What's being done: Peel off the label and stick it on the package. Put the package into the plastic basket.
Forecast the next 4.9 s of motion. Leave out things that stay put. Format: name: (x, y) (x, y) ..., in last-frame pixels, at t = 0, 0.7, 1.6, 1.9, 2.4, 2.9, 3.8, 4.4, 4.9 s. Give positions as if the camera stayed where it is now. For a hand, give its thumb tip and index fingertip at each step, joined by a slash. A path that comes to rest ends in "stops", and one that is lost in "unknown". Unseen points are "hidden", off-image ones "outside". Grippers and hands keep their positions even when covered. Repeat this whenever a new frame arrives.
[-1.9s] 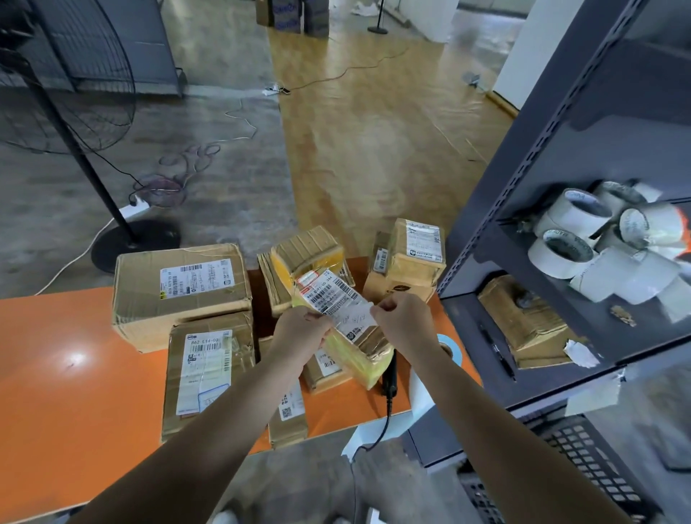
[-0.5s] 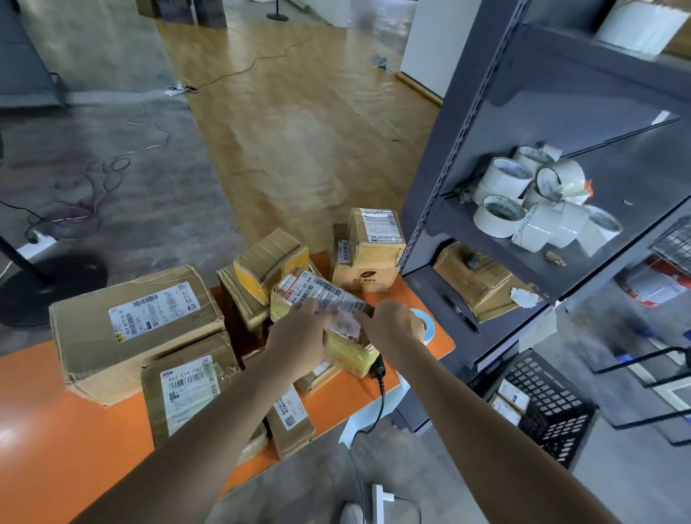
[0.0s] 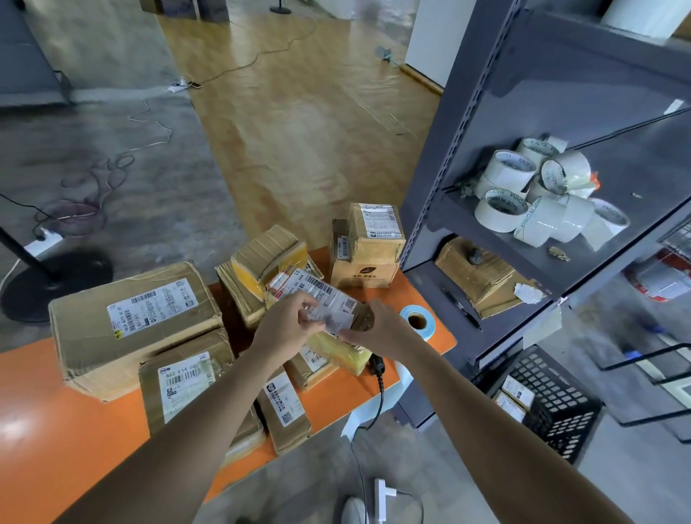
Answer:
yellow-taped long package: (322, 316) (341, 314) outside outside outside outside (577, 422) (534, 453) (530, 451)
small white label: (336, 318) (361, 316) outside outside outside outside (585, 420) (541, 450) (569, 440)
left hand: (323, 324)/(317, 305) (311, 293)/(280, 289) (551, 485)/(502, 455) outside outside outside (570, 433)/(548, 435) (529, 464)/(509, 460) (563, 443)/(535, 433)
right hand: (338, 333)/(360, 314) (376, 318)/(377, 305) outside outside outside outside (585, 410)/(577, 402) (537, 437)/(530, 429) (566, 421)/(553, 408)

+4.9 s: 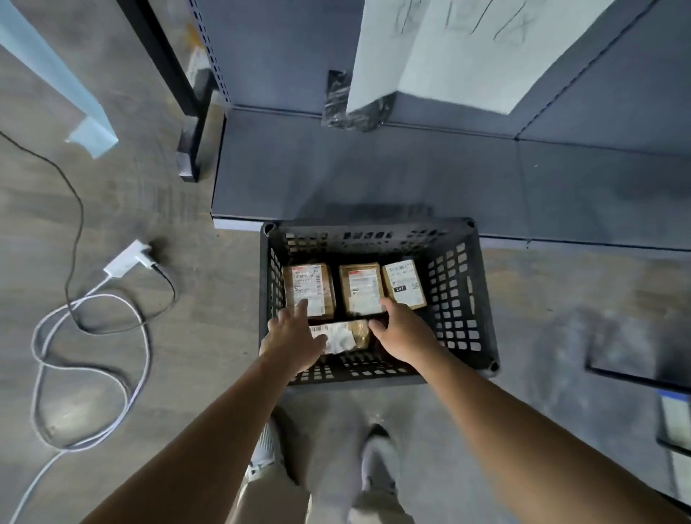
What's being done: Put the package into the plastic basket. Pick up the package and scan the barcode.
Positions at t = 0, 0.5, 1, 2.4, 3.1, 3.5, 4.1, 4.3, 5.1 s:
left hand: (323, 334)/(301, 295) (461, 321)/(261, 52) unknown
right hand: (369, 318)/(380, 298) (565, 280)/(589, 175) unknown

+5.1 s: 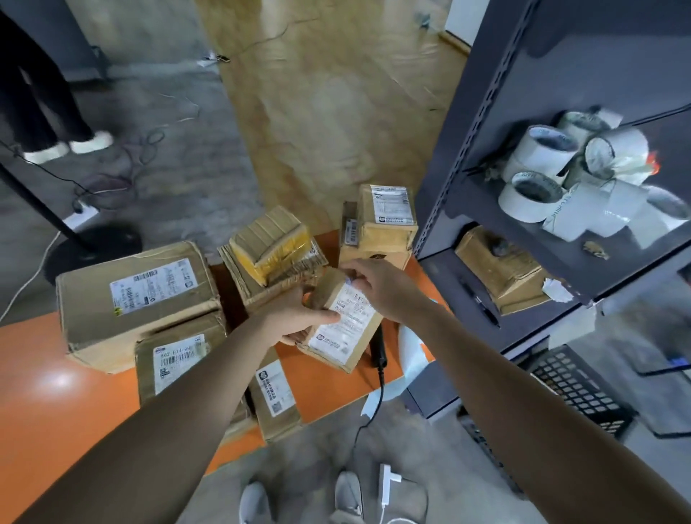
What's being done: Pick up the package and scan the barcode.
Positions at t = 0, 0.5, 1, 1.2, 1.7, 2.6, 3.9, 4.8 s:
small flat cardboard box: (341, 321) (330, 320) (328, 301) (337, 285) (340, 281) (339, 296) (333, 330) (330, 326)
black barcode scanner: (378, 348) (376, 325) (406, 284) (415, 276) (387, 286) (396, 300) (380, 331) (379, 336)
light blue label roll: (416, 335) (416, 335) (416, 335) (416, 335) (416, 335) (416, 335) (416, 335) (423, 319)
left hand: (341, 319)/(322, 295) (322, 320)/(301, 308) (325, 305)/(310, 299) (334, 288)/(316, 283) (334, 279)/(313, 274) (334, 293)/(317, 300) (320, 326)/(303, 300) (384, 324)/(373, 303)
right hand: (353, 278)/(342, 265) (370, 310)/(375, 326) (401, 263)/(395, 281) (405, 248)/(397, 270) (381, 245)/(376, 281) (387, 264)/(387, 299) (373, 314)/(374, 330) (404, 329)/(420, 313)

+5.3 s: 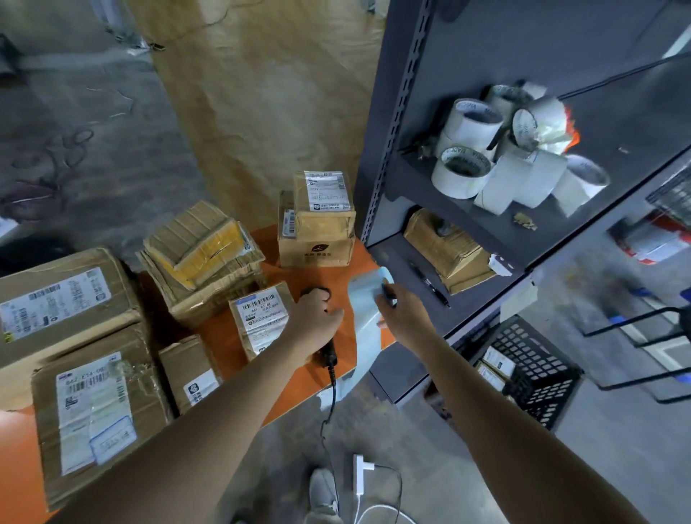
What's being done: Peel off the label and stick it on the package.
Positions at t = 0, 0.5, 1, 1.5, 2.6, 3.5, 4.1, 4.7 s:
light blue label roll: (373, 292) (350, 267) (336, 270) (345, 271) (348, 279) (366, 302) (384, 310) (384, 303)
small white label: hidden (349, 255) (335, 265) (346, 270) (349, 275) (345, 277) (362, 291) (358, 287)
left hand: (341, 308)/(338, 306) (348, 279)/(329, 254) (334, 293)/(314, 255) (334, 296)/(322, 254) (338, 300)/(325, 260) (330, 300)/(327, 281) (331, 295)/(333, 292) (335, 292)/(336, 293)
right hand: (379, 293)/(378, 297) (369, 281)/(361, 277) (359, 271)/(357, 246) (369, 262)/(367, 254) (377, 263)/(371, 265) (367, 274)/(365, 277) (382, 287)/(379, 288) (383, 287)/(377, 283)

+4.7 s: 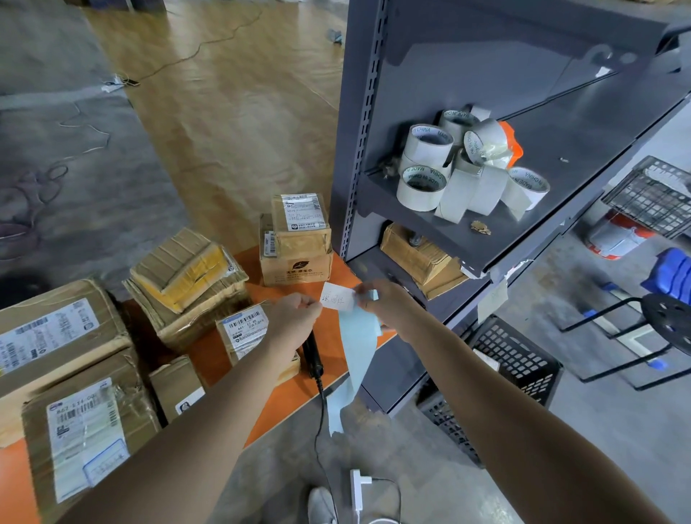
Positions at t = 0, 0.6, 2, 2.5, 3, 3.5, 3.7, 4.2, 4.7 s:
light blue label roll: (362, 310) (354, 316) (353, 323) stops
small white label: (337, 297) (313, 306) (250, 322) (255, 355) (258, 359) stops
left hand: (316, 303)/(317, 304) (300, 315)/(304, 315) (233, 337)/(238, 338) (223, 366)/(227, 367) (230, 370)/(237, 355) (233, 381)/(240, 359) (234, 381)/(239, 360) (236, 380)/(244, 348) (251, 368)/(230, 352)
right hand: (360, 295)/(354, 292) (353, 317)/(355, 291) (262, 317)/(267, 326) (274, 337)/(280, 345) (276, 344)/(279, 353) (272, 343)/(279, 346) (277, 340)/(281, 351) (264, 345)/(286, 331) (270, 345)/(291, 339)

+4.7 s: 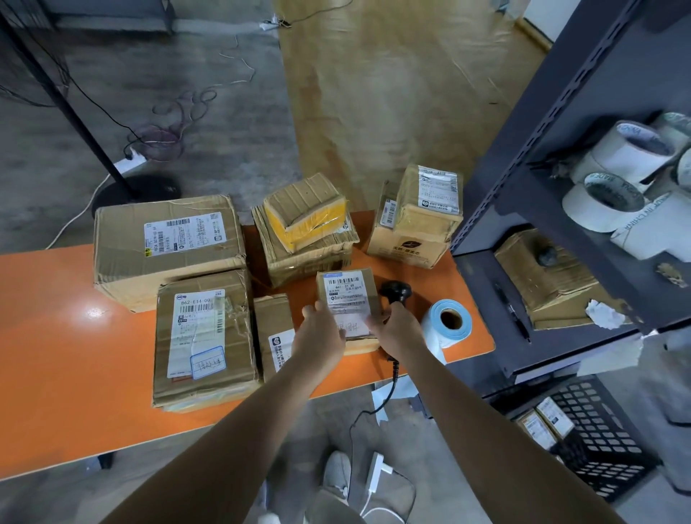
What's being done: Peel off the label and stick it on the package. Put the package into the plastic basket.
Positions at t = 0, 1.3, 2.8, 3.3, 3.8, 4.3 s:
small flat cardboard box: (349, 309) (373, 321) outside outside outside (583, 460)
small white label: (352, 324) (376, 342) outside outside outside (592, 472)
left hand: (341, 330)/(326, 306) (355, 314)/(338, 309) outside outside outside (583, 475)/(572, 467)
right hand: (364, 314)/(383, 316) (401, 317)/(418, 327) outside outside outside (595, 460)/(596, 458)

